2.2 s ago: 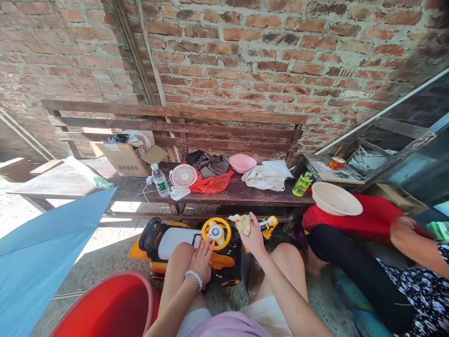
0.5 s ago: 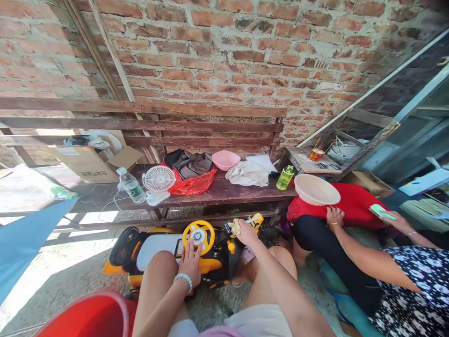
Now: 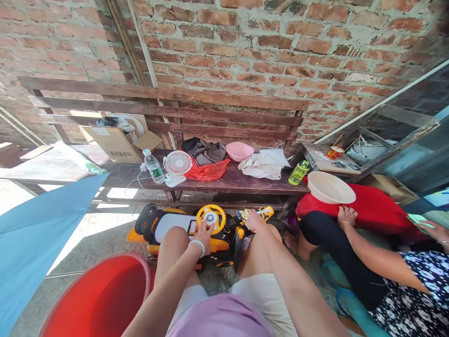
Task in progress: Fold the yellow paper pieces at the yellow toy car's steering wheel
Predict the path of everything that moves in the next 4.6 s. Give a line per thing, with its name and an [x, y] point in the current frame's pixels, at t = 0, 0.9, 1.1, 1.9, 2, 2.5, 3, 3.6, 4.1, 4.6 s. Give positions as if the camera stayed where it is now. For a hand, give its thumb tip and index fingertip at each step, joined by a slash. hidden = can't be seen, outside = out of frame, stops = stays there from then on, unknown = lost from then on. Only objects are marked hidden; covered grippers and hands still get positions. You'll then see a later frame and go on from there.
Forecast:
yellow patterned cloth: [245, 215] [244, 214] [244, 218] [242, 216] [245, 214] [254, 217] [247, 219] [259, 220] [258, 221] [248, 221]
right hand: [246, 219]/[245, 214] [244, 220]/[244, 214] [246, 224]/[246, 219] [245, 219]/[242, 214] [247, 219]/[245, 214] [256, 219]/[255, 216] [250, 221]/[248, 218] [263, 222]/[259, 216] [260, 224]/[260, 222] [253, 225]/[249, 220]

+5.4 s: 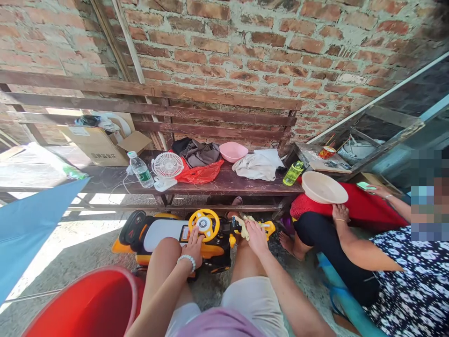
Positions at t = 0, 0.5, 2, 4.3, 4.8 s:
yellow patterned cloth: [244, 227] [240, 224] hidden [246, 229] [237, 235]
right hand: [253, 234]/[246, 221] [241, 233]/[237, 224] unknown

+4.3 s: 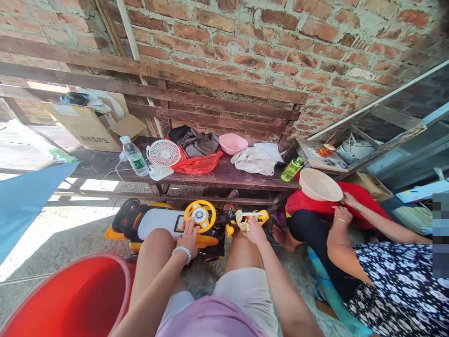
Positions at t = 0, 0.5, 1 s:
yellow patterned cloth: [242, 222] [233, 227] [252, 219]
right hand: [248, 229]/[246, 223] [236, 233]/[233, 227] [249, 212]/[250, 210]

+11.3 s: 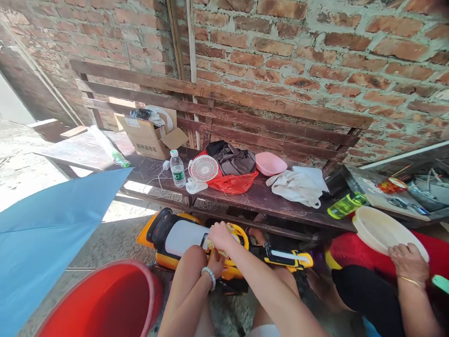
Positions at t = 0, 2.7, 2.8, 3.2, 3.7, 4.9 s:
yellow patterned cloth: [213, 246] [244, 300] [233, 296] [243, 288] [240, 292] [259, 310]
right hand: [215, 237]/[212, 240] [241, 305]/[236, 304] [241, 309]/[234, 303] [243, 279]/[240, 269] [252, 278]/[248, 289] [255, 321]/[255, 289]

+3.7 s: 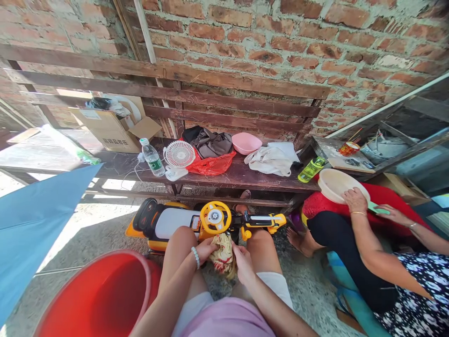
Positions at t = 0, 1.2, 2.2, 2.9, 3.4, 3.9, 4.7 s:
yellow patterned cloth: [223, 254] [238, 262] [277, 219] [243, 230] [277, 222] [257, 236] [273, 217]
right hand: [232, 241]/[231, 250] [233, 269]/[234, 247] [279, 225]/[276, 216] [247, 241]/[243, 229] [269, 229]/[273, 222] [261, 238]/[254, 229] [271, 216]/[270, 213]

